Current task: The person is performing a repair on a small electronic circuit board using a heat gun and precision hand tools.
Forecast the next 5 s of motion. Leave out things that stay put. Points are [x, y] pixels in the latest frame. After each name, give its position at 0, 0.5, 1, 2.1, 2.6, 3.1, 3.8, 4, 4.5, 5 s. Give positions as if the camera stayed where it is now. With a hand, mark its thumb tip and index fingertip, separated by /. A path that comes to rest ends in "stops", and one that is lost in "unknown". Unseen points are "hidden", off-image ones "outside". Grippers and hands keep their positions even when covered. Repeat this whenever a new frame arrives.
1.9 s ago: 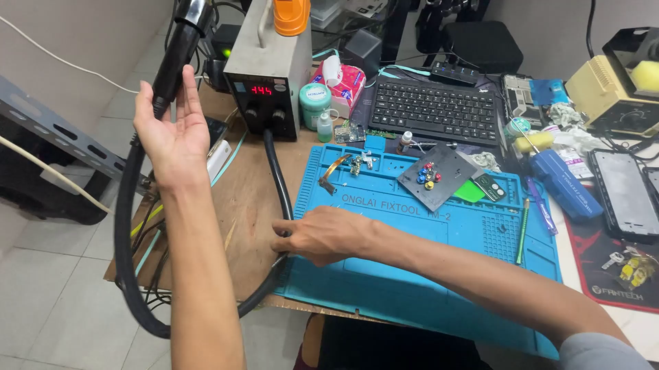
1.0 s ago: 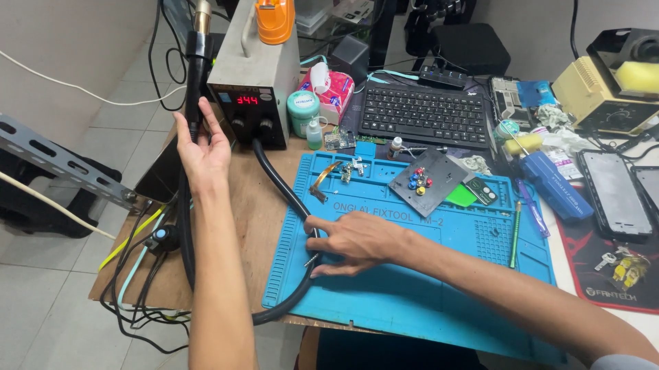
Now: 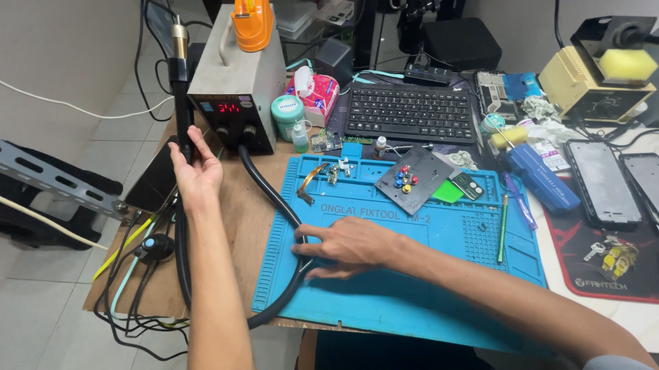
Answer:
black heat gun with hose: [181, 98] [188, 96] [222, 104] stops
metal tweezers: [308, 263] [318, 266] [352, 254] [485, 160] [484, 164] [482, 162] [486, 161] [496, 158] [557, 153] [586, 176]
black holder plate with magnets and circuit board: [414, 180] [414, 180] [414, 180] [414, 180] [419, 186] [417, 187] [419, 177] [425, 171] [496, 121] [510, 136]
left hand: [173, 141]/[188, 138] [170, 142]/[188, 138] [176, 147]/[199, 141] [430, 132]/[428, 135] [426, 153]/[430, 149] [428, 155]/[427, 153] [437, 142]/[431, 143] [447, 137]/[444, 136] [492, 57]/[481, 54] [513, 51]/[500, 50]
right hand: [309, 274]/[304, 253] [323, 264]/[305, 248] [352, 253]/[350, 239] [466, 165]/[464, 164] [468, 168]/[465, 167] [465, 169]/[463, 166] [458, 163]/[453, 169] [469, 162]/[463, 171] [536, 182]/[512, 157] [555, 226]/[530, 191]

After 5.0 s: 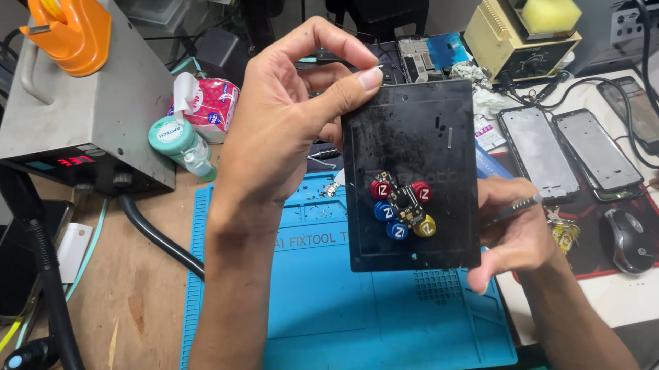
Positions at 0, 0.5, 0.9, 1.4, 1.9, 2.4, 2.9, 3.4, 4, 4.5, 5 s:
metal tweezers: [510, 211] [522, 238] [538, 232] [555, 226] [560, 217] [560, 213] [563, 212] [551, 147] [570, 123] [523, 162] [511, 168]
black holder plate with magnets and circuit board: [411, 177] [425, 197] [429, 196] [443, 195] [449, 194] [450, 192] [454, 190] [422, 171] [405, 165] stops
left hand: [380, 74]/[364, 69] [403, 82]/[380, 75] [404, 79]/[386, 73] [408, 82]/[394, 77] [405, 85]/[393, 78] [404, 86]/[395, 78] [407, 87]/[397, 79] [388, 70]/[378, 66] [382, 71]/[369, 67] [387, 73]/[375, 71] [387, 72]/[375, 70]
right hand: [480, 287]/[450, 230] [478, 318]/[451, 255] [501, 319]/[483, 259] [526, 312]/[494, 248] [495, 244]/[471, 202] [520, 273]/[482, 215] [546, 298]/[494, 225] [596, 117]/[518, 160] [557, 131]/[571, 112] [506, 169]/[521, 157] [495, 179]/[509, 161]

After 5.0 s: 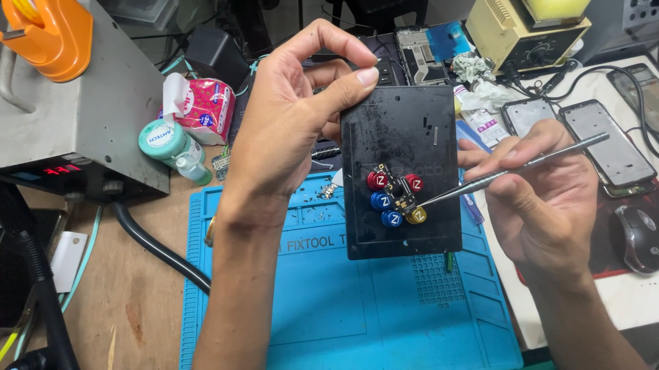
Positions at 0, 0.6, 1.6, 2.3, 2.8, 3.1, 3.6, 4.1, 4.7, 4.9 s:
metal tweezers: [515, 170] [515, 170] [510, 134] [478, 126] [484, 124] [417, 151] [399, 187] stops
black holder plate with magnets and circuit board: [402, 174] [402, 174] [372, 165] [348, 198] [344, 198] stops
purple toothbrush: [471, 203] [471, 203] [471, 203] [471, 203] [471, 203] [462, 189] [453, 171] [446, 160] [433, 147] [413, 146]
left hand: [376, 71]/[364, 69] [378, 71]/[368, 69] [361, 81]/[352, 76] [358, 143]/[366, 156] [357, 152]/[358, 149] [355, 151]/[352, 152] [380, 147]/[379, 151] [429, 156]/[433, 157] [403, 103]/[411, 101] [308, 68]/[320, 68]
right hand: [497, 183]/[513, 163] [494, 183]/[513, 164] [502, 138]/[511, 127] [464, 120]/[473, 117] [461, 118]/[465, 105] [406, 167]/[412, 139] [425, 167]/[422, 158] [457, 171]/[450, 160] [444, 165]/[444, 149] [422, 161]/[417, 142]

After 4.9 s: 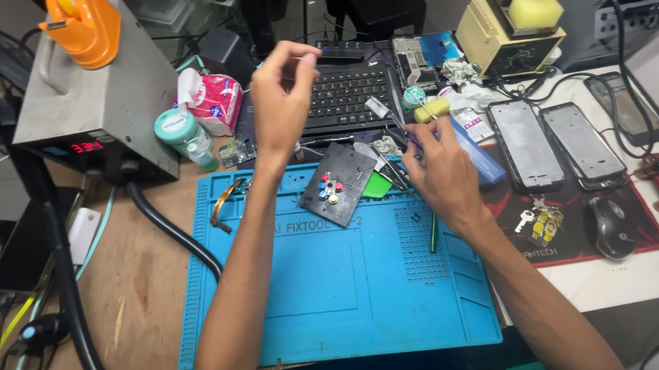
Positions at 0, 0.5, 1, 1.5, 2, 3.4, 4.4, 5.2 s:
purple toothbrush: [399, 127] [355, 155] [345, 166] [323, 195] [334, 176] [366, 148] [365, 144] [367, 140]
small squeeze bottle with nozzle: [202, 155] [202, 155] [190, 154] [193, 155] [214, 138] [303, 164] [298, 163] [302, 143]
left hand: [309, 56]/[320, 57] [222, 130]/[225, 118] [193, 155]/[175, 147] [195, 149]/[186, 143] [198, 124]/[206, 124] [308, 151]/[320, 155] [313, 175]/[290, 132] [323, 145]/[295, 122]
right hand: [410, 148]/[406, 131] [370, 173]/[359, 158] [357, 181]/[350, 167] [342, 208]/[333, 197] [349, 191]/[342, 177] [374, 164]/[370, 148] stops

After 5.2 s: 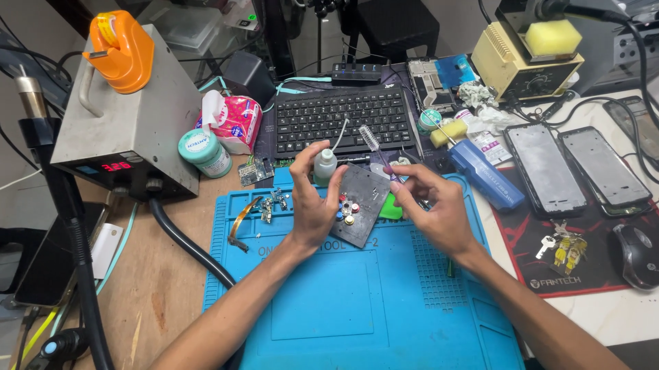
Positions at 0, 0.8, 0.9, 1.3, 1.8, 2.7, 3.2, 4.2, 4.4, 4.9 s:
purple toothbrush: [387, 164] [388, 172] [393, 172] [392, 179] [391, 182] [390, 182] [390, 184] [393, 184] [392, 181] [393, 178]
small squeeze bottle with nozzle: [324, 168] [332, 163] [335, 166] [341, 166] [341, 168] [340, 169] [342, 169] [343, 168] [341, 166] [345, 170]
left hand: [343, 168]/[317, 146] [344, 167]/[333, 146] [347, 170]/[335, 152] [350, 171]/[344, 150] [346, 171]/[348, 154] [346, 173]/[349, 157] [346, 172]/[349, 156] [347, 172]/[348, 154] [349, 170]/[345, 151] [357, 176]/[347, 151]
right hand: [392, 187]/[387, 170] [405, 190]/[397, 181] [406, 189]/[399, 178] [406, 195]/[397, 185] [406, 196]/[397, 189] [406, 197]/[397, 190] [405, 199]/[397, 192] [405, 198]/[397, 189] [410, 196]/[400, 187] [406, 194]/[395, 182]

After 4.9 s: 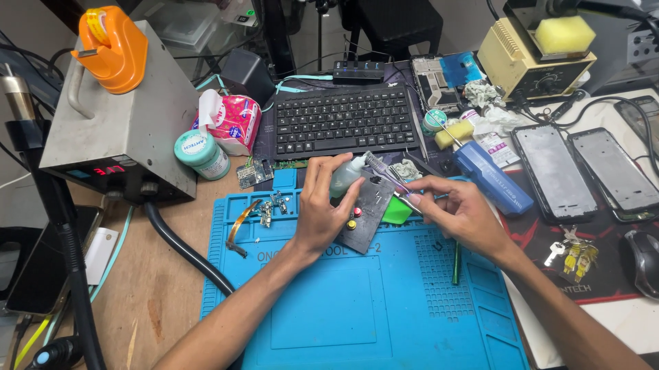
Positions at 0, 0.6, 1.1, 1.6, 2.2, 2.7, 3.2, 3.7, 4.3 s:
purple toothbrush: [397, 183] [391, 182] [390, 185] [390, 187] [379, 198] [372, 207] [371, 208] [375, 207] [381, 207]
small squeeze bottle with nozzle: [347, 175] [342, 179] [342, 179] [339, 178] [326, 185] [239, 189] [213, 183] [218, 181] [220, 183]
left hand: [360, 180]/[350, 155] [355, 179]/[346, 156] [354, 178]/[345, 155] [353, 177]/[343, 154] [342, 181]/[330, 159] [248, 186]/[234, 172] [222, 177]/[208, 172] [227, 176]/[215, 172] [314, 216]/[303, 183]
right hand: [412, 200]/[399, 187] [411, 203]/[398, 191] [409, 205]/[397, 193] [405, 207]/[393, 195] [397, 217]/[386, 204] [392, 225]/[380, 213] [388, 223]/[378, 215] [388, 223]/[380, 215] [395, 220]/[387, 207]

